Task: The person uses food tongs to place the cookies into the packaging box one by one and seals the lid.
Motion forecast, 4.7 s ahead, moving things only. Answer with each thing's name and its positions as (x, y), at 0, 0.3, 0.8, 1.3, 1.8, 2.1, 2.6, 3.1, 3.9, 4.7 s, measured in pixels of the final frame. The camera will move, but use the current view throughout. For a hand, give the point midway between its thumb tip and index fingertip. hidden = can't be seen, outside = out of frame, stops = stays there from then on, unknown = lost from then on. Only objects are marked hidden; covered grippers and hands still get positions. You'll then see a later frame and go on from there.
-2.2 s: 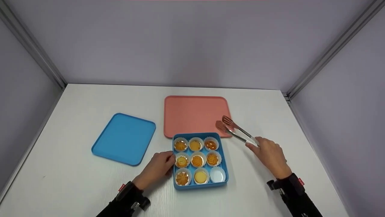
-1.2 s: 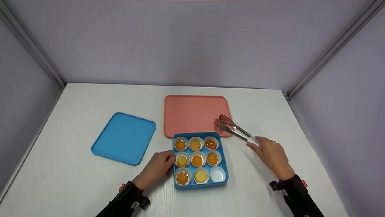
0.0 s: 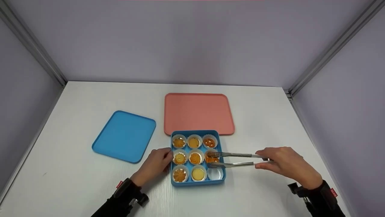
metal food tongs: (241, 160) (242, 164) (241, 166) (240, 165) (239, 160) (241, 148) (244, 132) (248, 125) (254, 123) (255, 124)
pretzel-shaped cookie: (212, 159) (215, 166) (215, 171) (214, 174) stops
right hand: (256, 163) (257, 166) (256, 168) (253, 167) (253, 163) (253, 153) (254, 141) (256, 135) (261, 134) (262, 135)

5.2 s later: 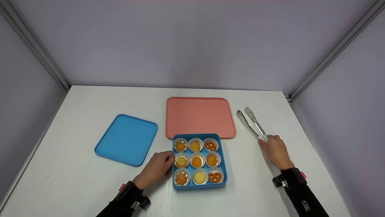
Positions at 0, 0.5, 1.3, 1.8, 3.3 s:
blue square box lid: (126, 140) (126, 140) (126, 140) (126, 140) (123, 111)
left hand: (173, 161) (173, 162) (129, 131) (104, 131) (91, 116)
right hand: (264, 139) (263, 136) (255, 138) stops

